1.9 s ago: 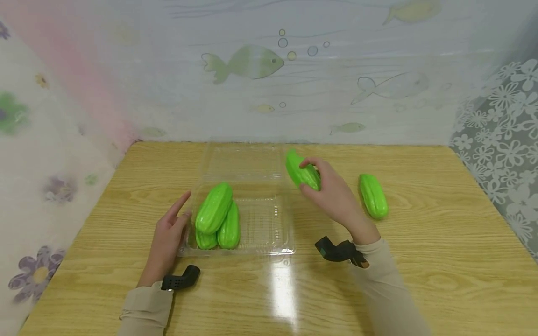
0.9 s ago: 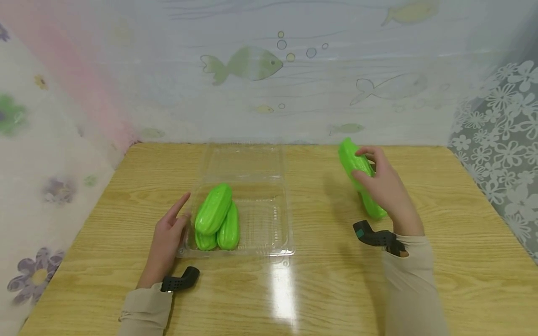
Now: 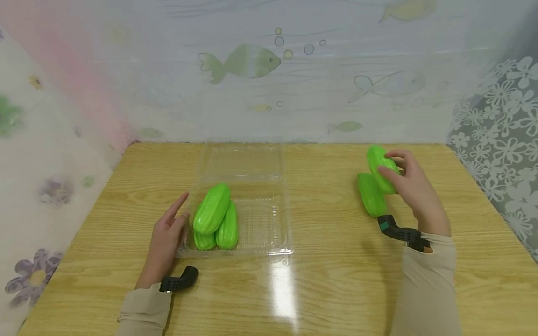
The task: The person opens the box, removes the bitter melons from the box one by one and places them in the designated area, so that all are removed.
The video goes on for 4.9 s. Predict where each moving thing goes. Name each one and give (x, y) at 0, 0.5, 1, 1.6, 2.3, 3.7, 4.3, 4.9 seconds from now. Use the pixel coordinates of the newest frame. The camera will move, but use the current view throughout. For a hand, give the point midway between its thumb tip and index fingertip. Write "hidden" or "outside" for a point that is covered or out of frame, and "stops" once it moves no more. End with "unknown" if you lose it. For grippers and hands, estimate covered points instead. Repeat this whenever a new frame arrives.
green bitter melon: (383, 170) (391, 173) (395, 180) (392, 191) (394, 194) stops
right hand: (381, 160) (391, 161) (396, 166) (390, 177) (392, 176) (395, 171) (384, 161) (330, 171)

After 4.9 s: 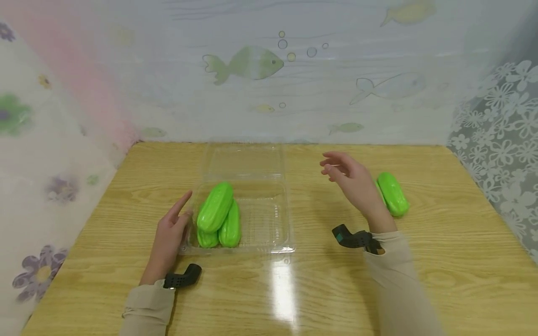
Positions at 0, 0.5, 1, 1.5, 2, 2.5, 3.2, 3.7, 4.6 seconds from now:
green bitter melon: (215, 207) (215, 207) (215, 207) (215, 207) (215, 207) (215, 190) (218, 192) (228, 193) (246, 187)
left hand: (189, 201) (189, 201) (189, 195) (190, 190) (191, 184) (191, 183) (192, 183) (191, 182) (191, 188)
right hand: (322, 160) (294, 163) (268, 163) (235, 171) (213, 174) (201, 192) (212, 185) (216, 186) (238, 171)

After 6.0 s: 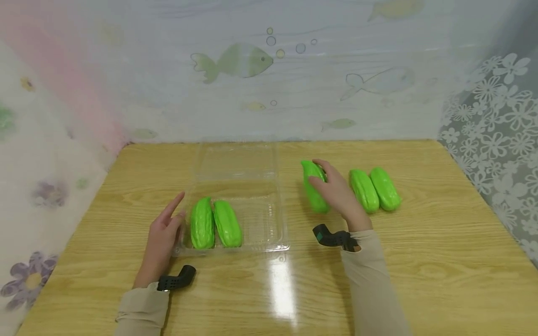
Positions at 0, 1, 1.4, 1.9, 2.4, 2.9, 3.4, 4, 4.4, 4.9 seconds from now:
green bitter melon: (315, 187) (337, 185) (340, 189) (343, 194) stops
right hand: (308, 167) (333, 168) (334, 173) (335, 175) (336, 172) (324, 165) (291, 175) (249, 194) (230, 213) (222, 223)

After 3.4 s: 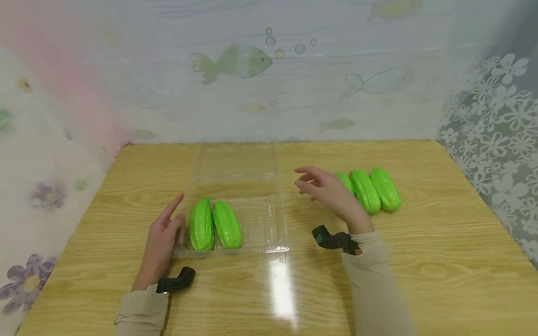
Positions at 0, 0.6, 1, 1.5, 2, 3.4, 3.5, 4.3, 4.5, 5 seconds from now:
green bitter melon: (227, 225) (227, 225) (227, 225) (228, 231) (228, 230) (240, 216) (242, 214) (266, 202) (275, 197) (290, 181)
right hand: (292, 177) (249, 196) (230, 216) (222, 226) (221, 232) (236, 220) (237, 218) (263, 202) (273, 196) (286, 178)

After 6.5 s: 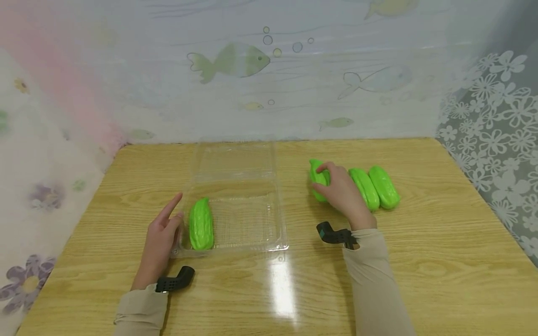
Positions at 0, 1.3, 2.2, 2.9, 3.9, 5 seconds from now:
green bitter melon: (320, 182) (325, 199) (330, 199) (337, 207) stops
left hand: (179, 204) (181, 224) (181, 218) (182, 233) stops
right hand: (312, 178) (320, 193) (320, 182) (307, 186) (269, 212) (213, 253)

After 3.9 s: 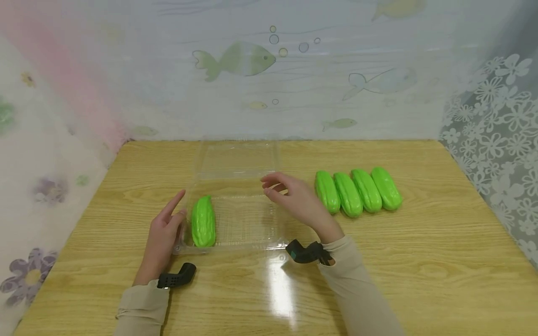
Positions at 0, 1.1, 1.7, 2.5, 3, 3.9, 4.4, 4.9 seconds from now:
green bitter melon: (203, 222) (203, 222) (203, 222) (209, 216) (216, 212) (237, 191) (252, 182) (270, 178)
right hand: (259, 186) (207, 218) (196, 225) (199, 222) (208, 212) (228, 189) (244, 179) (266, 175)

